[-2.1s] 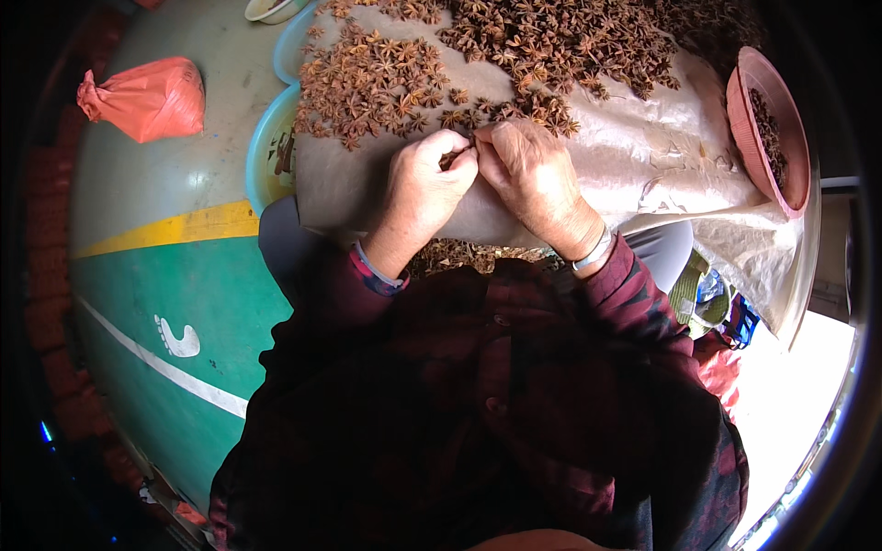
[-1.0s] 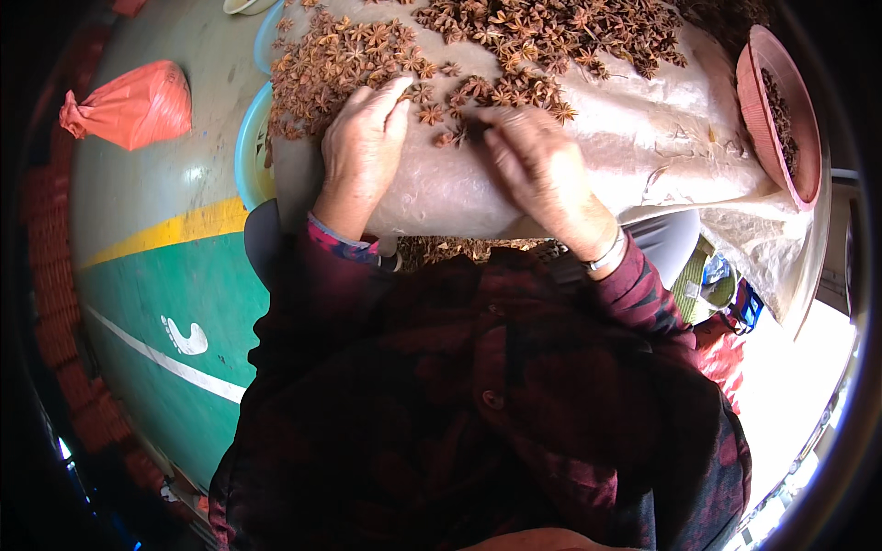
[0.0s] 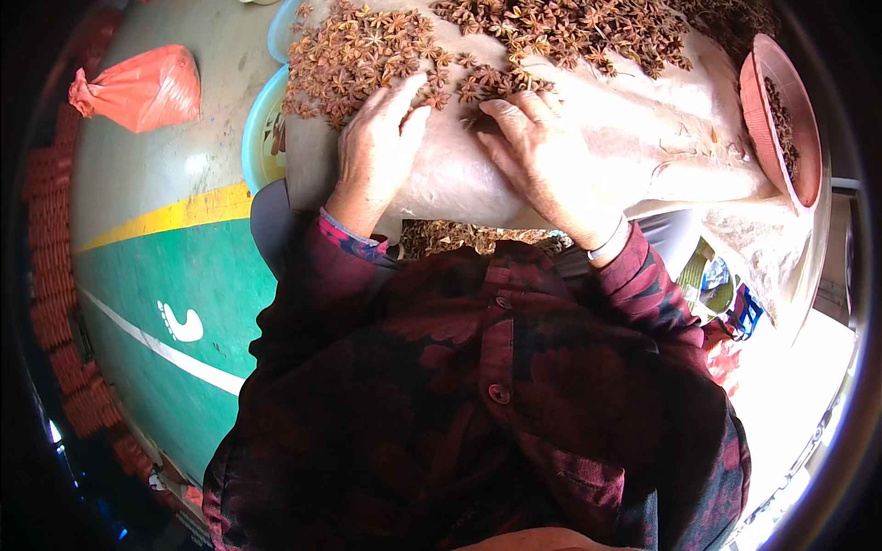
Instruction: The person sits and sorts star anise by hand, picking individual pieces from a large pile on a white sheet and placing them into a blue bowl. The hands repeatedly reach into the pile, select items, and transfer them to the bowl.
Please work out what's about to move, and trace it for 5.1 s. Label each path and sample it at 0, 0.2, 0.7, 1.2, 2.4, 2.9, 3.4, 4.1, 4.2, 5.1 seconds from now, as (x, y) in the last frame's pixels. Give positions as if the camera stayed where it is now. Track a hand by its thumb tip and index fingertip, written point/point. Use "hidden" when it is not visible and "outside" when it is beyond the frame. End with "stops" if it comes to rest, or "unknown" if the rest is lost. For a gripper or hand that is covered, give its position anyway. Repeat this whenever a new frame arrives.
brown star anise pod: hidden hidden (475, 112) (491, 141) (501, 180) (495, 178) (500, 185) (508, 221) (506, 214) (498, 189)
left hand: (422, 109)/(421, 83) (417, 105)/(421, 86) (455, 111)/(471, 106) (481, 135)/(480, 133) (485, 169)/(488, 163) (484, 170)/(483, 168) (488, 177)/(486, 175) (500, 205)/(499, 212) (502, 198)/(501, 205) (481, 161)/(495, 167)
right hand: (494, 137)/(493, 110) (480, 129)/(486, 121) (493, 111)/(492, 103) (508, 165)/(506, 151) (511, 202)/(518, 184) (510, 197)/(510, 185) (506, 194)/(498, 188) (524, 233)/(518, 223) (524, 231)/(515, 217) (535, 187)/(542, 178)

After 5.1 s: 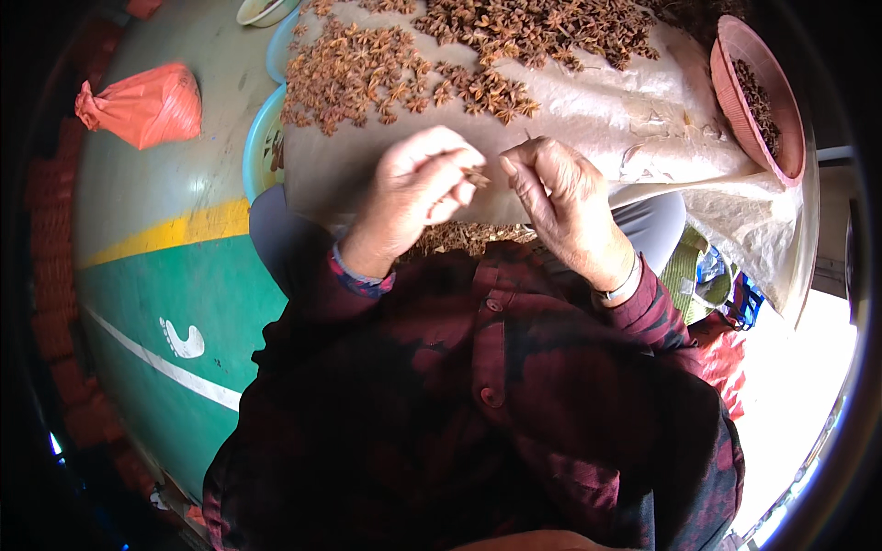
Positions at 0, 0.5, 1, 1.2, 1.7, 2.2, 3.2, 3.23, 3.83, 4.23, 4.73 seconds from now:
handful of star anise: hidden hidden hidden hidden (421, 162) (421, 157) hidden hidden hidden (471, 195) hidden
left hand: (457, 153)/(470, 158) (471, 102)/(477, 83) (466, 127)/(471, 107) (484, 149)/(492, 149) (417, 122)/(438, 134) (431, 114)/(445, 121) (387, 93)/(408, 83) (379, 92)/(400, 82) (461, 132)/(472, 122) (490, 157)/(504, 161) (497, 188)/(498, 169)
right hand: (507, 173)/(513, 164) (512, 73)/(502, 61) (498, 139)/(499, 130) (509, 169)/(506, 162) (527, 95)/(512, 75) (508, 67)/(509, 64) (499, 122)/(487, 112) (495, 117)/(480, 105) (483, 111)/(489, 123) (514, 166)/(515, 171) (461, 212)/(463, 193)

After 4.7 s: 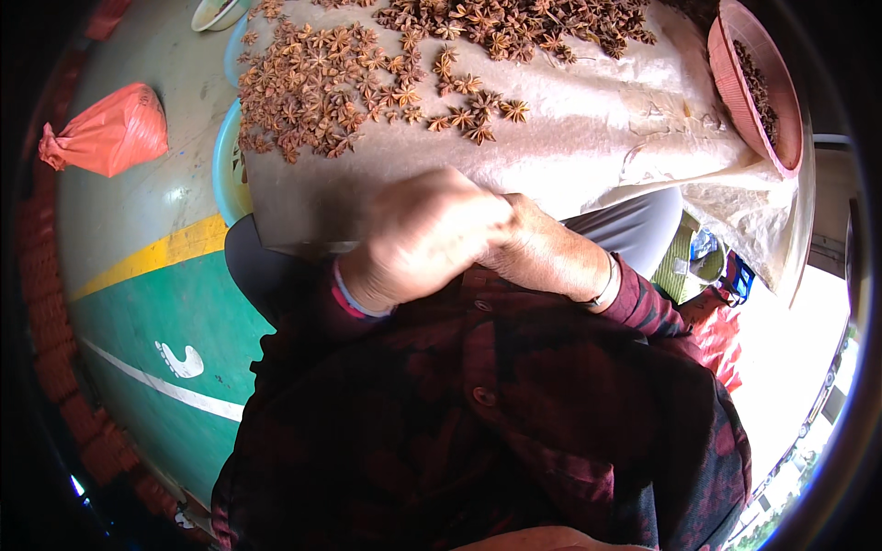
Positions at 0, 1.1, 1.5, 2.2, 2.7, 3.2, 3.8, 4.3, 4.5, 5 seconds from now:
brown star anise pod: (513, 110) (490, 109) (486, 101) hidden hidden hidden hidden hidden hidden hidden
brown star anise pod: hidden hidden hidden hidden hidden hidden hidden (510, 40) (483, 66) (457, 99)
left hand: (490, 216)/(490, 198) (408, 85)/(398, 73) (480, 166)/(485, 143) (468, 144)/(476, 135) (413, 93)/(416, 78) (487, 131)/(511, 130) (395, 75)/(406, 72) (406, 85)/(414, 82) (398, 81)/(392, 63) (438, 113)/(442, 88)
right hand: (450, 237)/(450, 214) (504, 120)/(504, 115) (524, 94)/(516, 79) (520, 70)/(515, 53) (579, 65)/(583, 62) (519, 148)/(524, 154) (550, 67)/(560, 40) (526, 47)/(530, 45) (490, 80)/(500, 82) (490, 117)/(478, 108)

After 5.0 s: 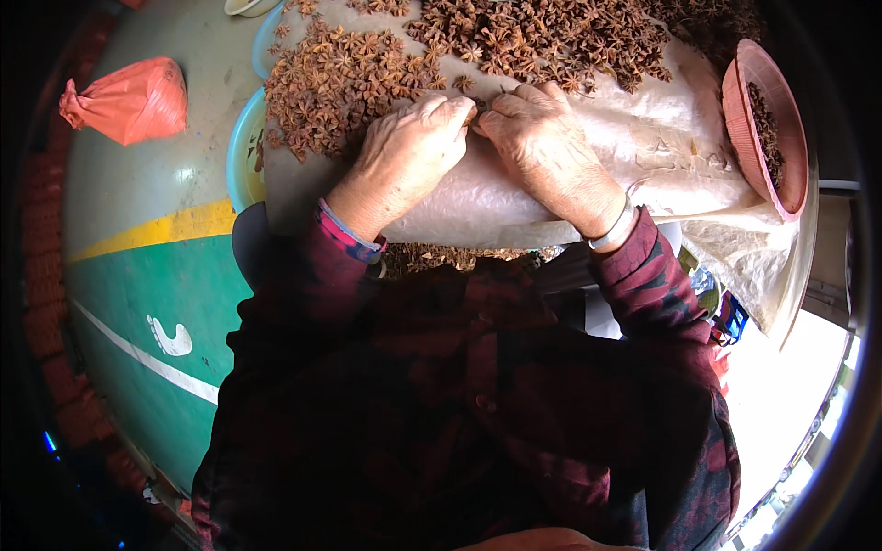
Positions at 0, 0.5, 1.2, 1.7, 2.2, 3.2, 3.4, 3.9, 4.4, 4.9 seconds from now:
brown star anise pod: (474, 117) (472, 140) (431, 118) hidden hidden hidden hidden hidden hidden hidden
left hand: (455, 128)/(461, 105) (445, 132)/(448, 101) (419, 117)/(421, 117) (451, 129)/(441, 102) (467, 179)/(469, 204) (426, 133)/(426, 142) (501, 136)/(501, 124) (433, 125)/(459, 125) (420, 127)/(441, 120) (508, 149)/(514, 146)
right hand: (503, 137)/(493, 128) (533, 162)/(526, 151) (503, 115)/(511, 105) (480, 124)/(485, 106) (508, 196)/(499, 191) (586, 100)/(588, 94) (576, 125)/(580, 116) (537, 177)/(542, 163) (554, 78)/(551, 69) (518, 142)/(518, 144)

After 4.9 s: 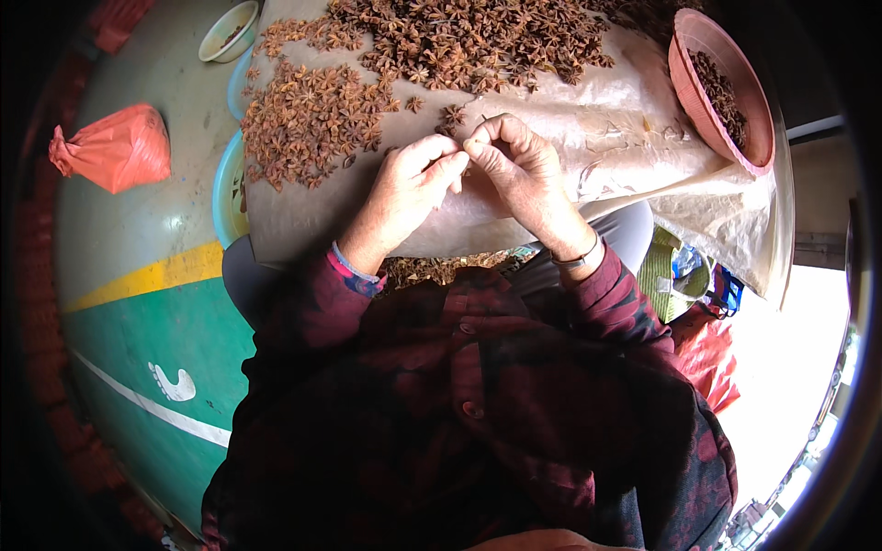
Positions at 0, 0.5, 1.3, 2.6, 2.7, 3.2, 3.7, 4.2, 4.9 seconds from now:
handful of star anise: hidden hidden hidden hidden hidden hidden (388, 189) (387, 199) (379, 158)
left hand: (462, 156)/(468, 153) (443, 160)/(458, 147) (447, 152)/(456, 160) (370, 159)/(382, 143) (395, 150)/(411, 135) (433, 166)/(442, 163) (384, 150)/(402, 149) (387, 154)/(404, 159) (435, 99)/(442, 97)
right hand: (468, 148)/(469, 150) (479, 158)/(473, 134) (456, 157)/(452, 142) (463, 101)/(468, 93) (453, 128)/(455, 129) (438, 173)/(456, 172) (509, 88)/(512, 66) (499, 81)/(512, 76) (471, 143)/(471, 148)

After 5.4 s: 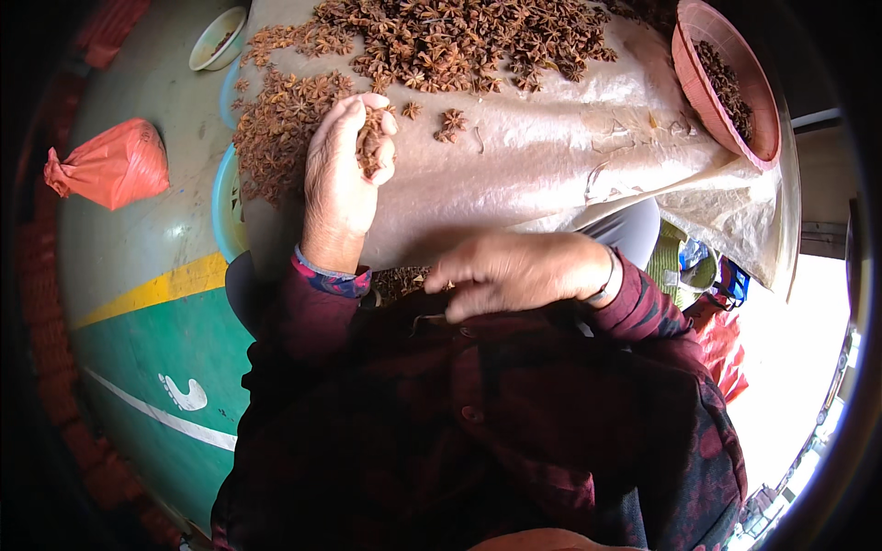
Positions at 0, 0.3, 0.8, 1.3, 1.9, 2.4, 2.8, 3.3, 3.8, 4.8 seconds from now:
handful of star anise: (369, 141) (381, 161) (423, 171) (414, 158) hidden hidden hidden hidden hidden hidden
brown star anise pod: hidden hidden (461, 123) (453, 135) (430, 150) hidden hidden hidden hidden hidden
left hand: (355, 105)/(375, 101) (367, 124)/(391, 122) (429, 124)/(444, 119) (445, 142)/(447, 126) (420, 163)/(410, 163) (418, 156)/(413, 151) (378, 144)/(377, 118) (464, 206)/(465, 189) (409, 137)/(408, 103) (386, 173)/(387, 142)
right hand: (448, 284)/(445, 275) (499, 98)/(486, 76) (470, 126)/(466, 133) (455, 148)/(453, 153) (439, 161)/(434, 150) (433, 139)/(434, 149) (445, 137)/(443, 147) (485, 175)/(483, 177) (473, 154)/(491, 136) (408, 116)/(407, 104)

